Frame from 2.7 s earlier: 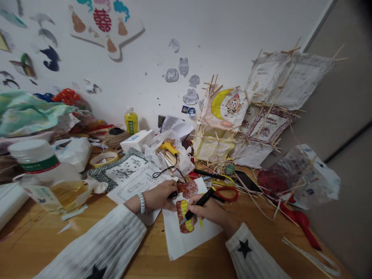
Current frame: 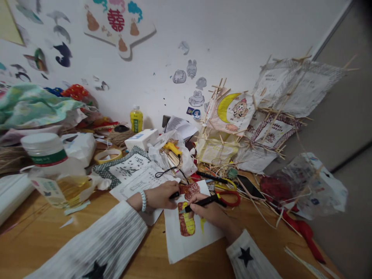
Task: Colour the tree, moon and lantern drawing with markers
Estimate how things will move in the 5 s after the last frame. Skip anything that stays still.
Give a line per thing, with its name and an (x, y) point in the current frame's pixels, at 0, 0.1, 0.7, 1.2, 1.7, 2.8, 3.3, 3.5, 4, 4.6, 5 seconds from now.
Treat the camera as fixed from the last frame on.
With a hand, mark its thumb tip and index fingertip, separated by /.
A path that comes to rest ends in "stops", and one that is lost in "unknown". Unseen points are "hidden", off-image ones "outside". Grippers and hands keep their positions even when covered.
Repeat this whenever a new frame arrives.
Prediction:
right hand: (189, 206)/(190, 207) (189, 206)/(190, 207) (189, 207)/(191, 209) (188, 210)/(191, 214) (188, 211)/(191, 214) (189, 213)/(191, 216) (189, 214)/(191, 217) (189, 214)/(191, 218) (190, 214)/(192, 218) (191, 212)/(194, 216) (194, 210)/(194, 215)

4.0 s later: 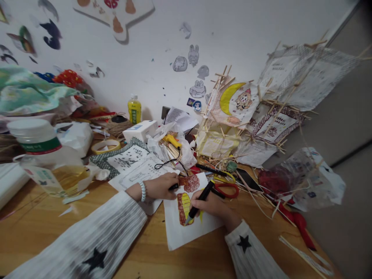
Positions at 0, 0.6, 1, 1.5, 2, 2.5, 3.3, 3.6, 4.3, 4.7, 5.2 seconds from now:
black marker with yellow end: (201, 200) (201, 200) (202, 199) (202, 196) (202, 195) (203, 194) (201, 194) (202, 194) (202, 193) (202, 192) (204, 190)
left hand: (173, 197)/(176, 191) (173, 197)/(176, 191) (173, 197)/(176, 190) (173, 197)/(177, 190) (173, 197)/(177, 190) (173, 197)/(176, 191) (173, 198)/(176, 191) (173, 197)/(176, 191) (173, 197)/(176, 192) (173, 197)/(176, 191) (180, 195)/(180, 193)
right hand: (189, 204)/(191, 209) (190, 203)/(193, 207) (193, 201)/(193, 206) (192, 198)/(194, 203) (193, 197)/(194, 201) (191, 196)/(193, 200) (192, 195)/(193, 199) (193, 194)/(194, 198) (192, 193)/(195, 197) (192, 192)/(194, 196) (194, 187)/(194, 194)

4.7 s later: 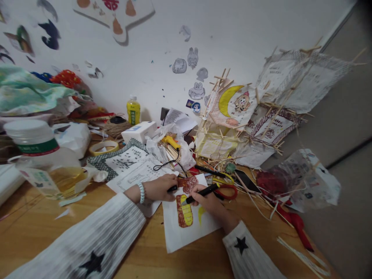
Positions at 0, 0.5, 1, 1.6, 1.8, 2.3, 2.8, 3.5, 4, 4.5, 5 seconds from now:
paper with green checkered border: (121, 159) (121, 159) (123, 160) (114, 172) (132, 163) (143, 165) (145, 164) (141, 165) stops
left hand: (172, 199)/(175, 192) (180, 197)/(179, 194) (143, 164)/(143, 167) (143, 155)/(140, 157) (120, 153)/(125, 151) (143, 159)/(135, 153) (141, 158)/(132, 152) unknown

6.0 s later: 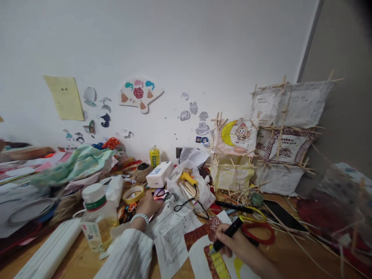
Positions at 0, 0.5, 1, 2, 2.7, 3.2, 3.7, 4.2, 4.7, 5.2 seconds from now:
paper with green checkered border: (166, 205) (166, 205) (166, 205) (166, 205) (157, 216) (160, 212) stops
white sheet with line drawing: (172, 241) (172, 241) (172, 241) (172, 241) (177, 243) (164, 231) (167, 227) stops
smartphone: (159, 198) (158, 202) (153, 206) (150, 207) stops
left hand: (159, 201)/(154, 198) (158, 190)/(157, 192) (148, 192)/(145, 194) (196, 210)/(194, 212) (186, 207)/(185, 207) (194, 214)/(194, 214) (203, 224)/(202, 223) (209, 234)/(207, 225) (203, 233)/(208, 227) (204, 232)/(208, 226)

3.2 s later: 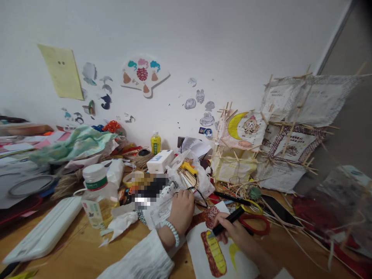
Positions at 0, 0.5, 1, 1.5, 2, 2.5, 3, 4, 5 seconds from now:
black marker with yellow end: (228, 221) (228, 221) (228, 220) (227, 221) (227, 222) (226, 222) (228, 221) (232, 220) (241, 215)
left hand: (193, 201)/(193, 201) (201, 211)/(200, 210) (206, 221)/(205, 212) (201, 219)/(205, 215) stops
right hand: (217, 215)/(216, 229) (217, 215)/(216, 227) (217, 216)/(215, 229) (217, 216)/(215, 229) (217, 216)/(215, 230) (217, 216)/(215, 230) (218, 216)/(213, 228) (213, 227)/(218, 229) (220, 216)/(223, 223)

